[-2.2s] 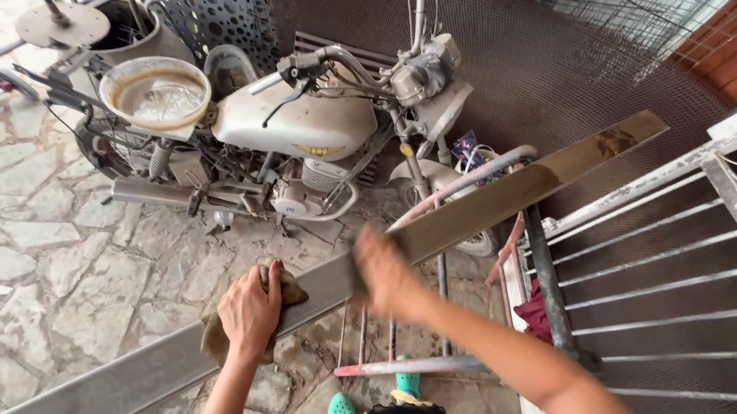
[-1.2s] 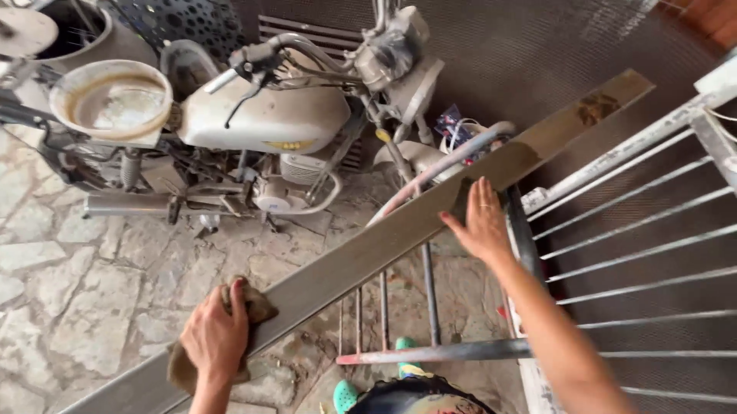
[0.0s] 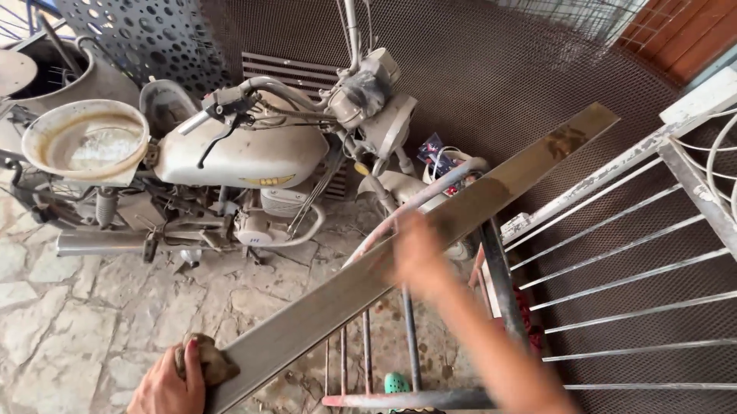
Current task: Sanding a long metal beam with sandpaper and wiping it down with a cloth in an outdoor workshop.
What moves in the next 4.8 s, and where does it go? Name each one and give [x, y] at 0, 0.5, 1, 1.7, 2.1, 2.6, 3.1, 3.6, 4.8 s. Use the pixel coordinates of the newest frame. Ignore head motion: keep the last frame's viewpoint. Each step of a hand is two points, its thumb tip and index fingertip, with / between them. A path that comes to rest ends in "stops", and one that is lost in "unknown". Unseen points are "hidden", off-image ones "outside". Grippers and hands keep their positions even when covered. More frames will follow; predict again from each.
dark sandpaper sheet: [415, 239] [430, 222] [429, 233] [429, 238] [427, 237] [386, 267] [447, 223] [481, 202] [385, 310]
olive-brown cloth: [200, 368] [189, 386] [194, 405] outside [243, 380] [246, 365] [252, 362] [256, 362] [187, 378]
left hand: [192, 342]/[189, 352] [186, 352]/[185, 347] [235, 394]/[203, 361] [193, 402]/outside [265, 386]/[214, 333] [287, 394]/[218, 336] [282, 389]/[230, 331] [279, 392]/[235, 332] [182, 381]/[150, 366]
right hand: [390, 276]/[404, 214] [384, 241]/[425, 202] [391, 241]/[427, 207] [390, 245]/[423, 210] [391, 242]/[426, 209] [374, 287]/[369, 242] [409, 227]/[445, 194] [446, 229]/[467, 182] [380, 375]/[353, 298]

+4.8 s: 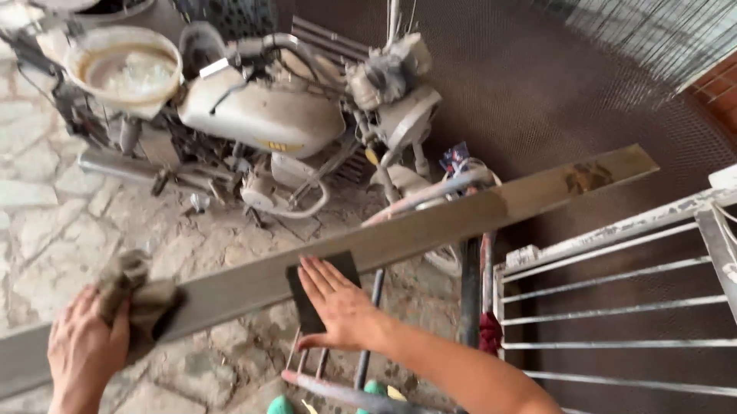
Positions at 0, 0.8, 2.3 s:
dark sandpaper sheet: [325, 289] [385, 251] [457, 215]
olive-brown cloth: [134, 304] [147, 306] [151, 300]
left hand: [126, 305]/[102, 282] [136, 311]/[132, 277] [135, 303]/[133, 279]
right hand: [295, 351]/[298, 269] [350, 284]/[370, 221] [413, 222]/[447, 190]

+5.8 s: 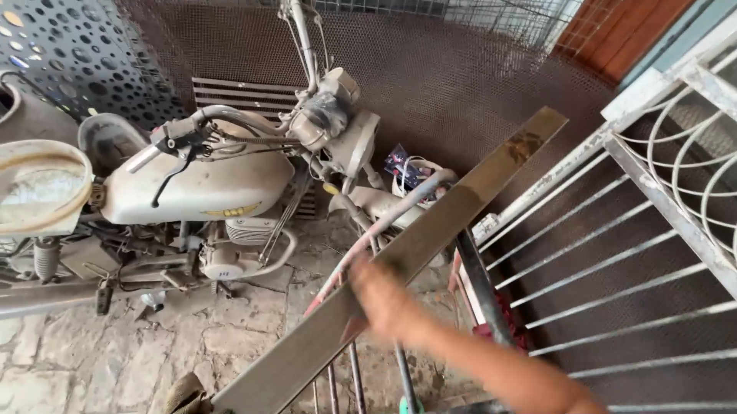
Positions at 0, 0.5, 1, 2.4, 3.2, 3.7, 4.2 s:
dark sandpaper sheet: [374, 285] [402, 265] [430, 270] [377, 312] [398, 312] [438, 243] [447, 248]
right hand: [373, 333]/[352, 267] [375, 303]/[388, 252] [393, 293]/[423, 242] [326, 344]/[366, 280] [357, 338]/[389, 279] [397, 251]/[437, 220] [400, 259]/[442, 220]

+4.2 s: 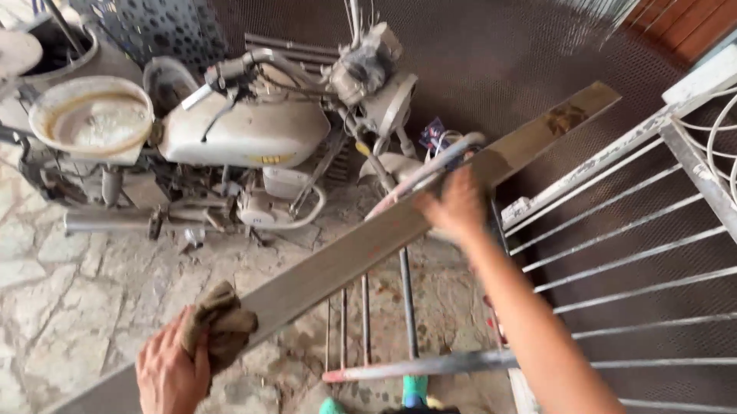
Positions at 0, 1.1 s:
olive-brown cloth: [217, 327] [258, 315]
left hand: [204, 337]/[189, 306] [278, 327]/[238, 284]
right hand: [414, 193]/[460, 164] [412, 208]/[445, 164]

